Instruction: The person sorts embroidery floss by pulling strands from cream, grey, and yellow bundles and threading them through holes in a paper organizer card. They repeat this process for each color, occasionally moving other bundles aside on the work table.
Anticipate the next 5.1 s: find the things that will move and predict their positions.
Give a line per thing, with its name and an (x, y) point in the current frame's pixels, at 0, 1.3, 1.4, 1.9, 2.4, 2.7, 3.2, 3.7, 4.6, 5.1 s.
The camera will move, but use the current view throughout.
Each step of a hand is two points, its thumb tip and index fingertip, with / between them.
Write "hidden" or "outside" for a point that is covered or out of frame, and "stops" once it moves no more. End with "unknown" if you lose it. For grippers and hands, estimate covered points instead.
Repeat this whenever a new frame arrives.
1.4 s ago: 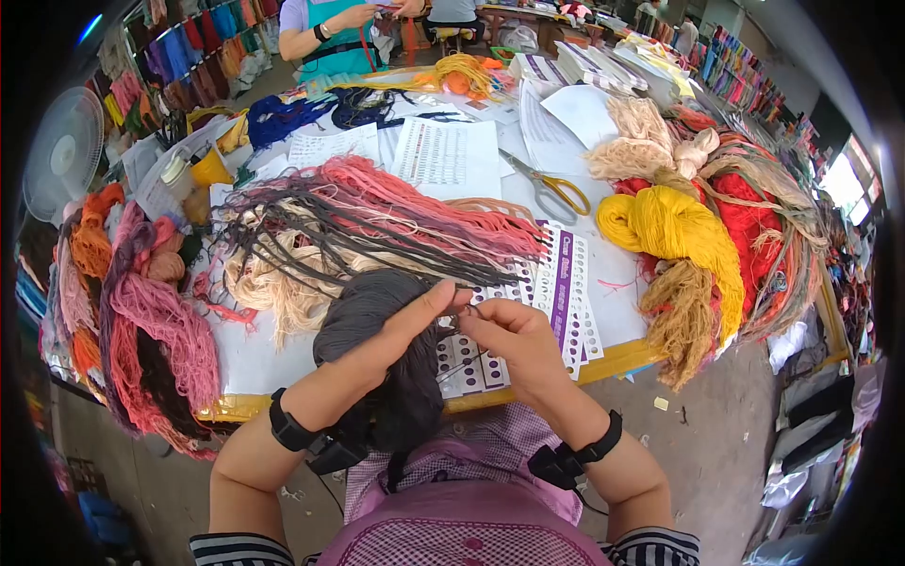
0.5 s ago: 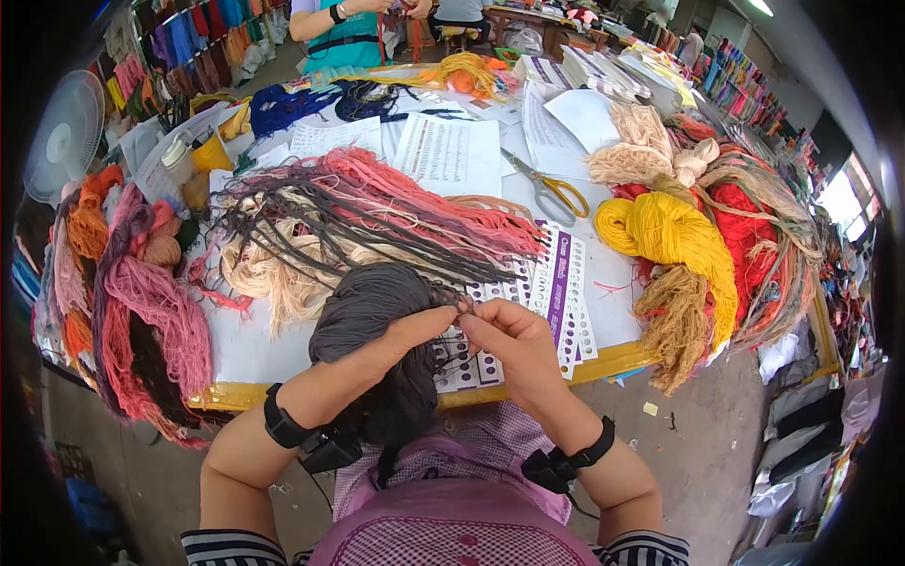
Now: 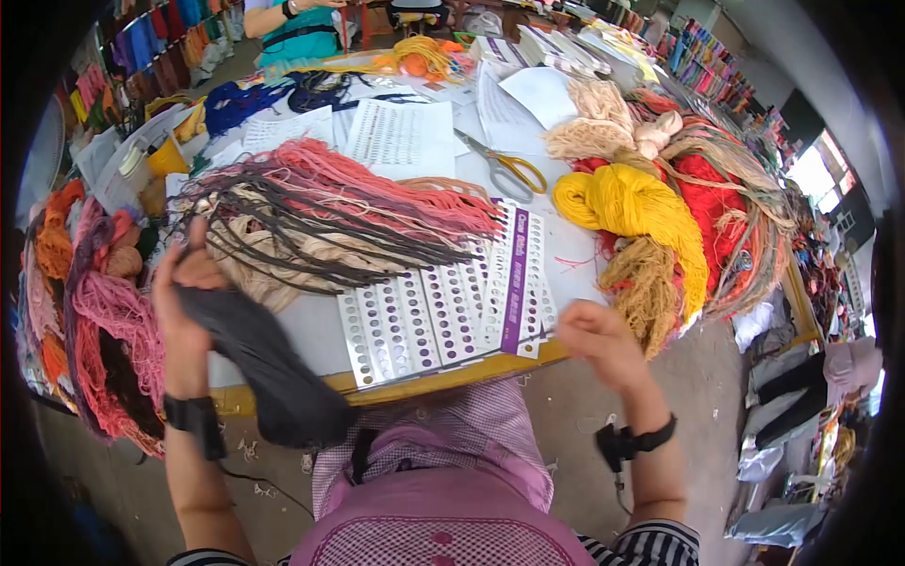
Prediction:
dark grey floss bundle: (262, 361) (415, 337) (416, 339) (419, 343) (418, 301) (445, 331) (440, 328) (422, 317) (253, 328) (361, 347)
grey floss strands: (560, 325) hidden hidden hidden (588, 282) (516, 247) (507, 250) (495, 256) (396, 262) hidden
white and purple organizer card: (508, 280) (529, 279) (530, 276) (515, 297) (515, 274) (504, 293) (504, 286) (493, 277) (467, 291) (467, 291)
white and purple organizer card: (530, 289) (560, 277) (561, 274) (552, 249) (543, 258) stops
left hand: (178, 241)/(202, 224) (499, 278)/(489, 225) (495, 280)/(507, 222) (489, 300)/(509, 247) (491, 212)/(498, 206) (503, 247)/(504, 260) (504, 244)/(506, 257) (473, 217)/(481, 224) (230, 165)/(235, 173) (409, 250)/(461, 243)
right hand: (567, 328)/(565, 329) (552, 361)/(559, 327) (555, 361)/(563, 325) (583, 333)/(583, 318) (594, 297)/(593, 285) (523, 255)/(522, 256) (513, 262)/(515, 256) (494, 272)/(504, 257) (487, 272)/(502, 249) (461, 274)/(448, 272)

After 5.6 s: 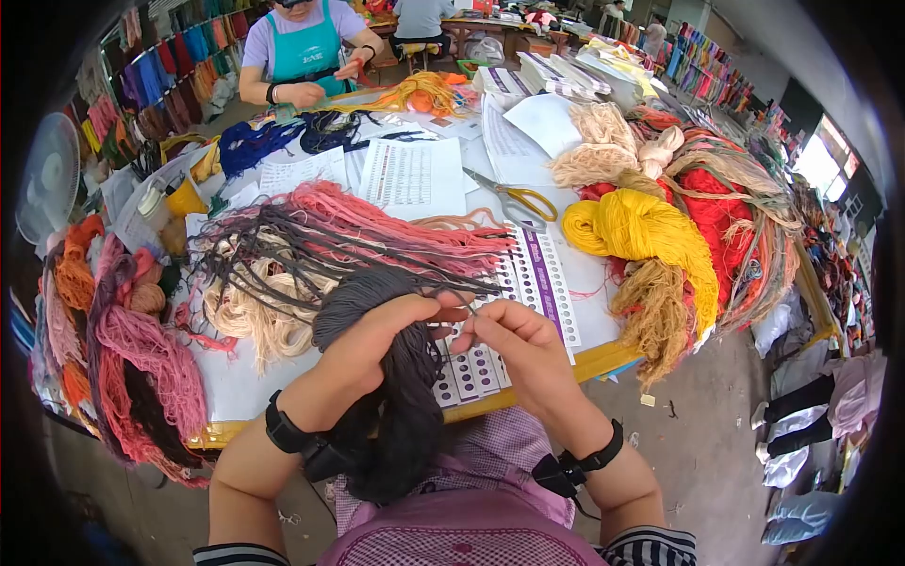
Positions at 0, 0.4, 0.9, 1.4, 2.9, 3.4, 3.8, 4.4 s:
dark grey floss bundle: (396, 385) (407, 382) (294, 402) (224, 387) (453, 360) (451, 360) (449, 362) (437, 358)
grey floss strands: (458, 314) (458, 310) (585, 378) (734, 354) (625, 320) (623, 317) (618, 322) (606, 323)
white and purple organizer card: (519, 289) (519, 289) (519, 289) (519, 289) (542, 300) (534, 300) stops
left hand: (428, 301)/(457, 303) (434, 276)/(481, 292) (181, 268)/(186, 264) (165, 228)/(176, 205) (526, 283)/(521, 274) (524, 284)/(520, 270) (526, 288)/(524, 293) (521, 285)/(531, 285)
right hand: (481, 325)/(466, 323) (458, 336)/(454, 310) (665, 338)/(663, 340) (767, 294)/(760, 297) (542, 290)/(542, 284) (540, 293)/(543, 283) (532, 297)/(538, 288) (520, 302)/(536, 278)

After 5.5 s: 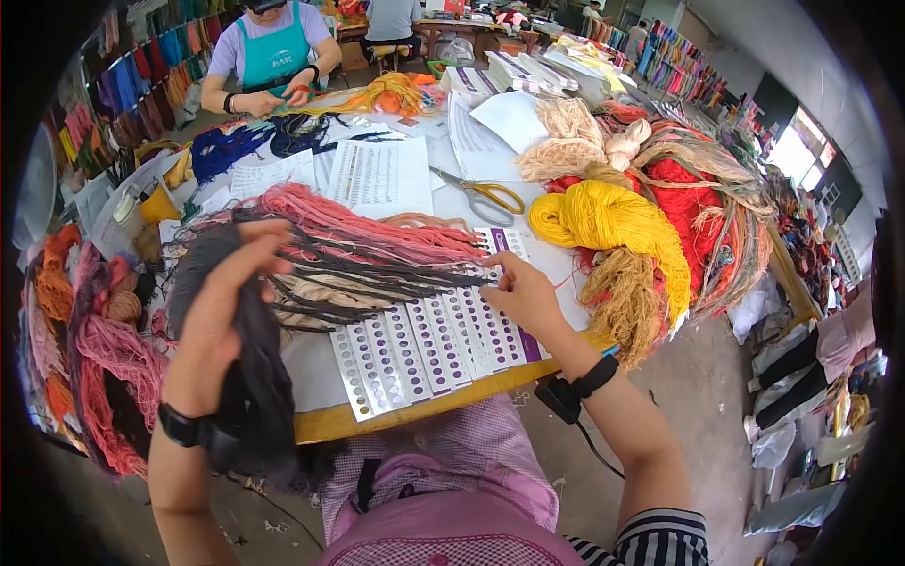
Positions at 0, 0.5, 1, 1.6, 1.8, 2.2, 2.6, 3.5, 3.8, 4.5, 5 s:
dark grey floss bundle: (247, 354) (377, 356) (379, 341) (398, 356) (407, 352) (412, 360) (412, 352) (304, 352) (201, 398) (133, 432) (200, 395)
grey floss strands: (389, 283) (468, 278) (459, 280) (487, 277) (491, 279) (494, 282) (497, 284) (403, 282) (371, 282) hidden hidden
left hand: (267, 240)/(278, 225) (460, 263)/(465, 253) (453, 232)/(447, 246) (479, 256)/(474, 268) (484, 267)/(479, 280) (495, 280)/(482, 288) (492, 277)/(491, 288) (275, 223)/(272, 248) (154, 248)/(153, 263) (56, 348)/(45, 312) (263, 328)/(292, 348)
right hand: (489, 295)/(498, 273) (498, 279)/(500, 278) (492, 298)/(505, 284) (500, 295)/(506, 284) (502, 294)/(507, 285) (502, 295)/(507, 290) (503, 294)/(506, 291) (495, 296)/(503, 293) (491, 296)/(500, 295) (487, 295)/(501, 292) (311, 371)/(305, 320)

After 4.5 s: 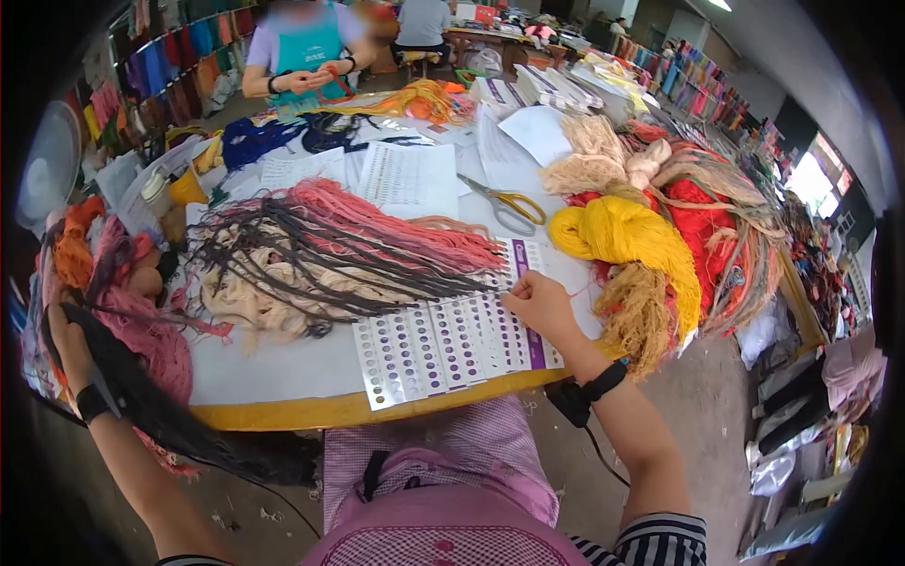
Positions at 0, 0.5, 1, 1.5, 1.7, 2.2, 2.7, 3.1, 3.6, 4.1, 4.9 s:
dark grey floss bundle: (141, 403) (231, 362) (255, 344) (267, 326) (339, 323) (442, 351) (443, 356) (432, 345) (432, 352) (270, 331) (281, 422)
grey floss strands: hidden (324, 334) (442, 366) (823, 302) (779, 312) (602, 334) (534, 291) (520, 289) (519, 293) (412, 268) hidden
white and purple organizer card: (543, 307) (543, 307) (543, 307) (543, 307) (543, 307) (526, 306) (527, 304) (526, 304) (527, 305) (523, 307) (526, 300)
left hand: (71, 313)/(64, 276) (305, 301)/(328, 324) (297, 245)/(302, 261) (272, 143)/(295, 137) (410, 180)/(421, 194) (512, 283)/(509, 298) (518, 278)/(517, 284) (493, 272)/(494, 275) (506, 292)/(505, 285) (278, 199)/(274, 210) (189, 434)/(228, 412)
right hand: (506, 299)/(519, 297) (343, 348)/(341, 301) (516, 300)/(519, 310) (851, 285)/(846, 279) (802, 276)/(799, 270) (522, 290)/(523, 291) (522, 295)/(522, 286) (515, 298)/(519, 286) (508, 306)/(524, 282) (509, 303)/(521, 289) (378, 487)/(374, 468)

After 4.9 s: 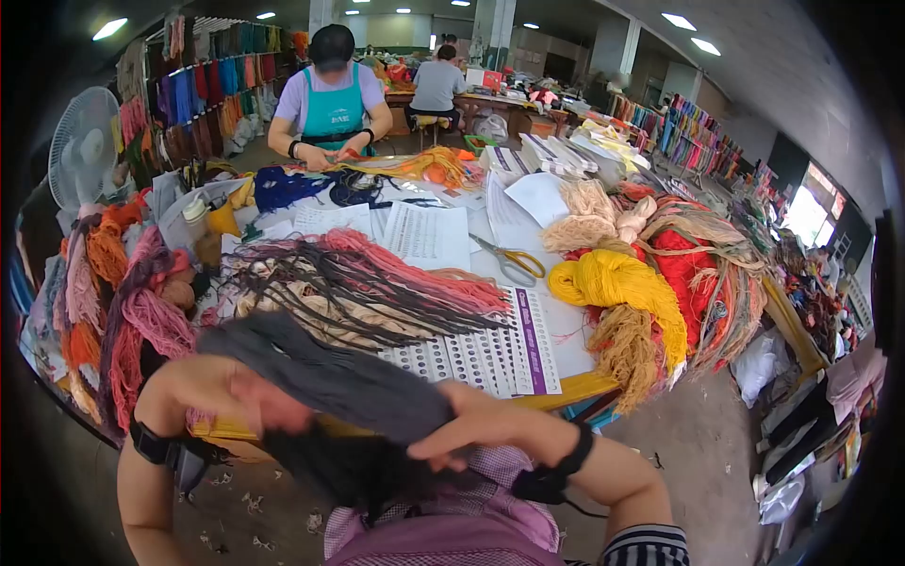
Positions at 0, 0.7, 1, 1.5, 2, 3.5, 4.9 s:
dark grey floss bundle: (337, 396) (411, 393) (325, 400) (396, 427) (438, 414) (134, 367) (138, 349)
left hand: (253, 396)/(285, 389) (449, 333)/(494, 357) (395, 383)/(415, 260) (394, 430)/(379, 393) (419, 409)/(417, 393) (103, 280)/(99, 264) (266, 306)/(270, 302)
right hand: (412, 455)/(406, 446) (511, 469)/(438, 470) (457, 448)/(374, 453) (400, 458)/(390, 408) (456, 383)/(471, 374) (487, 364)/(488, 368) (594, 278)/(599, 244)

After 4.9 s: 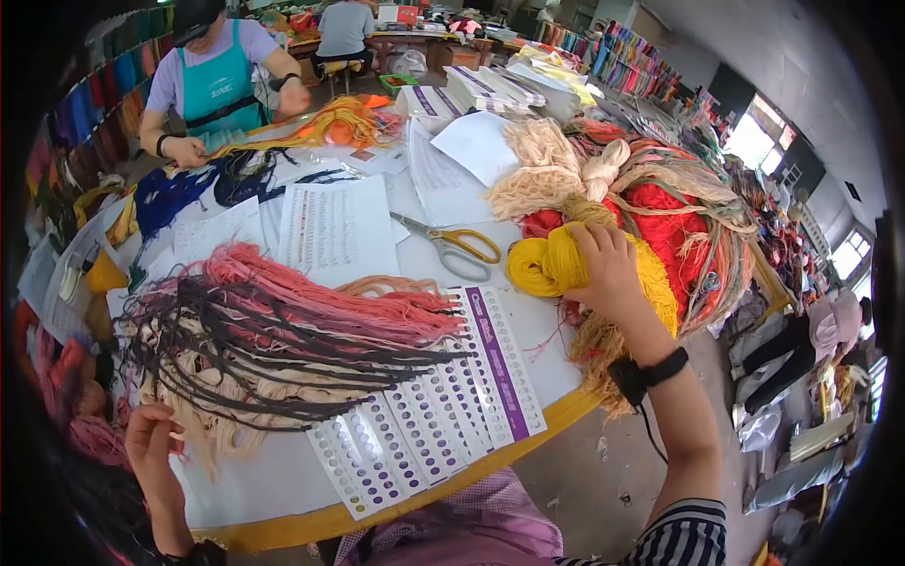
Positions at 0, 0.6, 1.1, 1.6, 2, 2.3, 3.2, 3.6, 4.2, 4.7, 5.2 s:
yellow floss bundle: (587, 266) (608, 349) (445, 427) (378, 482) (291, 536) (278, 563) (198, 564) hidden (288, 543) (293, 502) (291, 492)
left hand: (159, 421)/(160, 416) (433, 544)/(442, 496) (415, 488)/(400, 439) (354, 563)/(333, 517) (216, 562)/(189, 534) outside/(184, 553) unknown
right hand: (577, 274)/(584, 229) (629, 428)/(669, 406) (466, 492)/(465, 445) (430, 560)/(358, 551) outside outside outside outside outside/(301, 558) (345, 517)/(342, 518) (343, 502)/(337, 498)

